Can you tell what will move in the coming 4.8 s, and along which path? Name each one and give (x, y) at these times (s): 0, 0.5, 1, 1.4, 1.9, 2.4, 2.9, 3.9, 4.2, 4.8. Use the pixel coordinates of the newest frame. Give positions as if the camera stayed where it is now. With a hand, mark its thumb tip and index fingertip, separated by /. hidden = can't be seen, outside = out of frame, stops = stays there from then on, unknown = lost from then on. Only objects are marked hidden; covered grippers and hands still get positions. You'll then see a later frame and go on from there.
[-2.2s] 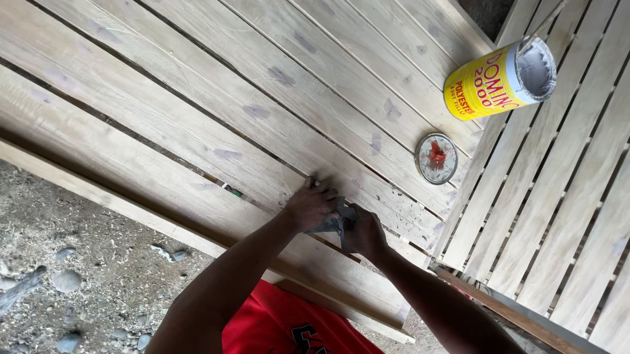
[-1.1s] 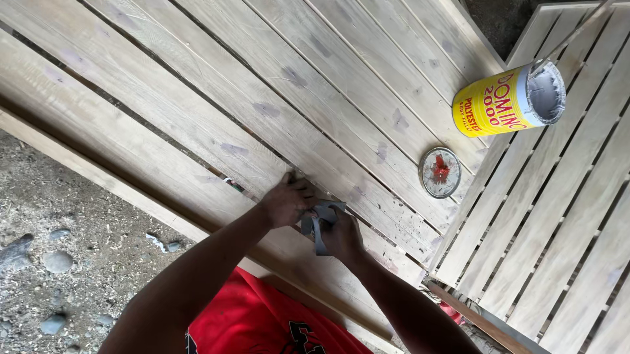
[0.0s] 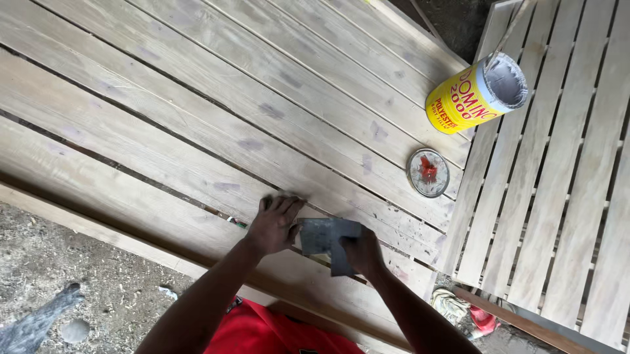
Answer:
larger gray metal scraper blade: (344, 247) (310, 215) (327, 222) (436, 268) (451, 323) (364, 275) (352, 250) (338, 211) (353, 248) (335, 206)
smaller dark gray metal scraper blade: (315, 237) (322, 237) (328, 237) (332, 237) (333, 244) (334, 252) stops
left hand: (300, 221)/(304, 197) (288, 220)/(290, 213) (304, 224)/(303, 201) (325, 248)/(329, 211) (327, 241)/(330, 233) (314, 247)/(303, 233) (325, 227)/(323, 190) (326, 226)/(325, 185) (321, 238)/(328, 196) (325, 194)/(326, 178)
right hand: (339, 232)/(339, 219) (310, 213)/(310, 205) (322, 214)/(327, 210) (437, 279)/(435, 268) (458, 326)/(454, 314) (369, 268)/(368, 248) (353, 248)/(353, 240) (337, 204)/(337, 194) (354, 243)/(354, 232) (332, 202)/(335, 196)

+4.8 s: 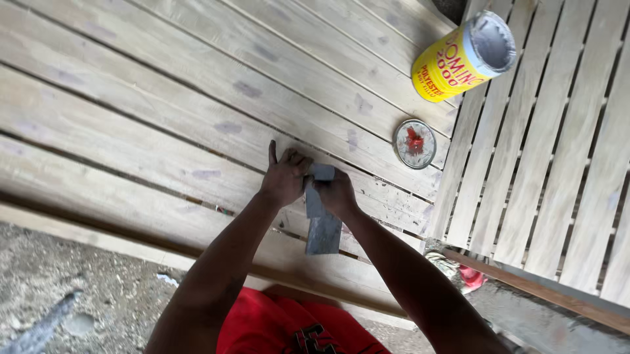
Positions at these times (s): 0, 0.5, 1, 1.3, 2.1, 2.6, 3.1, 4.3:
smaller dark gray metal scraper blade: (324, 235) (323, 222) (319, 234) (320, 230) (323, 239) (320, 232) (321, 233) (323, 237)
left hand: (308, 179)/(307, 163) (324, 265)/(319, 242) (328, 287)/(323, 258) (322, 281)/(320, 254) (328, 288)/(324, 258) (323, 281)/(320, 256) stops
right hand: (315, 186)/(318, 180) (339, 239)/(322, 220) (332, 232)/(317, 221) (340, 230)/(323, 218) (332, 240)/(318, 219) (336, 214)/(318, 204) (342, 224)/(320, 211) (346, 227)/(323, 209)

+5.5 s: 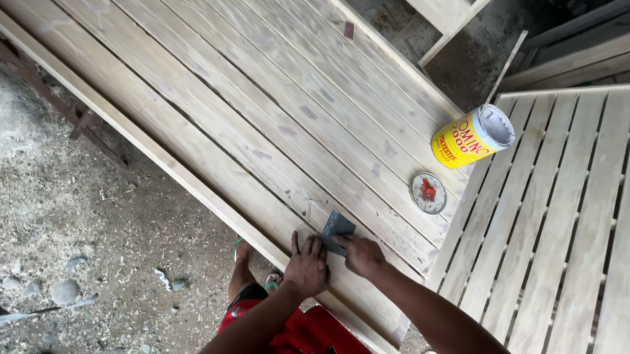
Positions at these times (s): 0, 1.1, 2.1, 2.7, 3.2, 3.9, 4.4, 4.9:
larger gray metal scraper blade: hidden hidden hidden (359, 228) (346, 215) (354, 211) (342, 208) (349, 213)
smaller dark gray metal scraper blade: (338, 233) (335, 237) (336, 231) (335, 229) (332, 220) (335, 218) (334, 223) (332, 223)
left hand: (326, 272)/(322, 244) (325, 273)/(320, 249) (321, 269)/(322, 243) (320, 247)/(323, 227) (322, 232)/(335, 204) (322, 226)/(329, 201) (329, 226)/(343, 206) (323, 219)/(329, 210)
right hand: (350, 253)/(334, 238) (345, 230)/(335, 220) (357, 246)/(347, 225) (366, 236)/(361, 224) (361, 224)/(350, 214) (362, 216)/(354, 206) (353, 220)/(341, 211) (335, 227)/(329, 213)

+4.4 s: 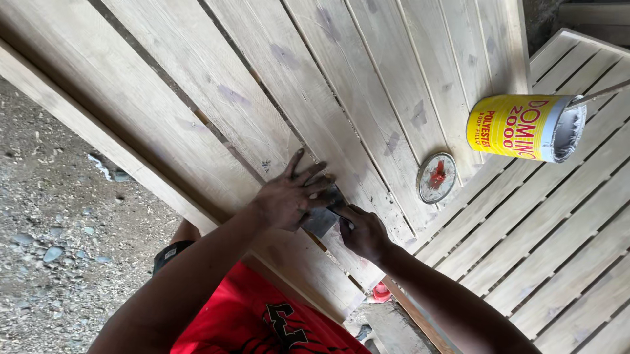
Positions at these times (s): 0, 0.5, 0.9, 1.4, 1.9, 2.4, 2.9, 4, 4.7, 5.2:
larger gray metal scraper blade: (335, 202) (340, 206) (354, 213) (340, 213) (343, 200) (338, 187) (336, 194) (329, 218) (338, 209) (361, 250)
left hand: (312, 225)/(336, 199) (307, 211)/(317, 200) (338, 207)/(341, 186) (320, 210)/(322, 196) (327, 193)/(327, 179) (323, 182)/(318, 169) (323, 187)/(326, 167) (313, 209)/(319, 191) (327, 198)/(333, 178) (333, 206)/(334, 198)
right hand: (343, 220)/(332, 207) (319, 224)/(316, 203) (359, 228)/(361, 222) (346, 232)/(347, 236) (347, 211)/(357, 205) (339, 204)/(344, 203) (338, 207)/(343, 206) (337, 233)/(341, 230) (336, 224)/(346, 221) (358, 268)/(350, 256)

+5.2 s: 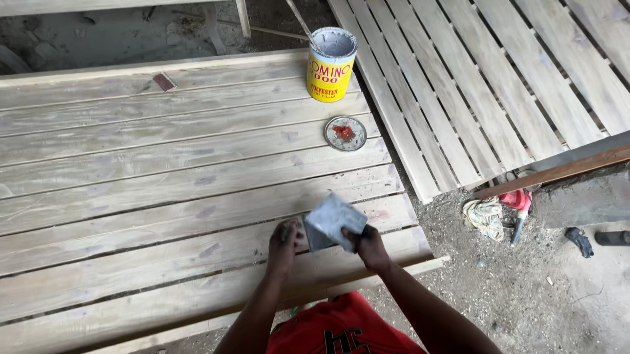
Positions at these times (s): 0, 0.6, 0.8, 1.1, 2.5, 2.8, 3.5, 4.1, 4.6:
larger gray metal scraper blade: (337, 220) (313, 240) (307, 228) (326, 204) (223, 309) (230, 301) (289, 211) (266, 210) (255, 209)
smaller dark gray metal scraper blade: (318, 236) (318, 236) (318, 236) (318, 236) (278, 206) (261, 213) (261, 217) (253, 219) (248, 223)
left hand: (295, 225)/(298, 221) (225, 204)/(237, 201) (273, 227)/(292, 229) (307, 268)/(312, 259) (185, 304)/(221, 281) (196, 299)/(221, 279) (246, 216)/(232, 197) (242, 213)/(226, 184) (243, 221)/(226, 181)
right hand: (344, 229)/(342, 229) (325, 251)/(322, 258) (320, 241)/(313, 249) (338, 216)/(331, 222) (290, 215)/(285, 204) (258, 237)/(243, 215) (288, 206)/(285, 201) (264, 206)/(261, 206) (250, 207)/(251, 202)

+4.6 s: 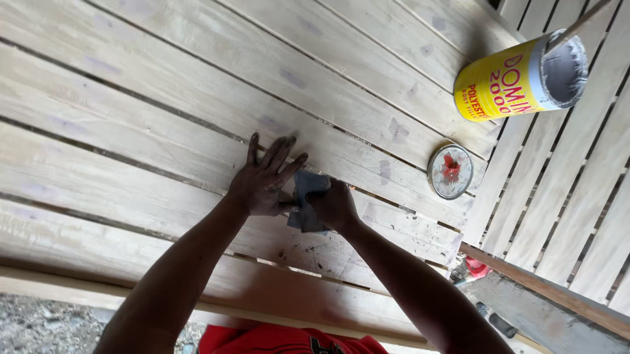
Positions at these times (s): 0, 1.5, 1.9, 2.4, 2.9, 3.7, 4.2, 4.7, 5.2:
larger gray metal scraper blade: (312, 201) (304, 199) (325, 217) (340, 227) (323, 210) (355, 223) (328, 194) (340, 207) (323, 191)
smaller dark gray metal scraper blade: (297, 216) (302, 220) (303, 217) (309, 214) (309, 214) (309, 214) (310, 212) (315, 213) (320, 225)
left hand: (294, 212)/(304, 153) (294, 212)/(304, 154) (299, 204)/(301, 163) (282, 167)/(281, 161) (279, 172)/(285, 158) (295, 222)/(291, 180) (290, 221)/(299, 186) (292, 223)/(297, 191) (291, 225)/(294, 188)
right hand: (309, 197)/(311, 186) (304, 193)/(302, 189) (324, 212)/(324, 206) (331, 221)/(323, 207) (320, 208)/(323, 203) (346, 217)/(347, 210) (328, 187)/(327, 178) (339, 200)/(340, 194) (314, 190)/(320, 186)

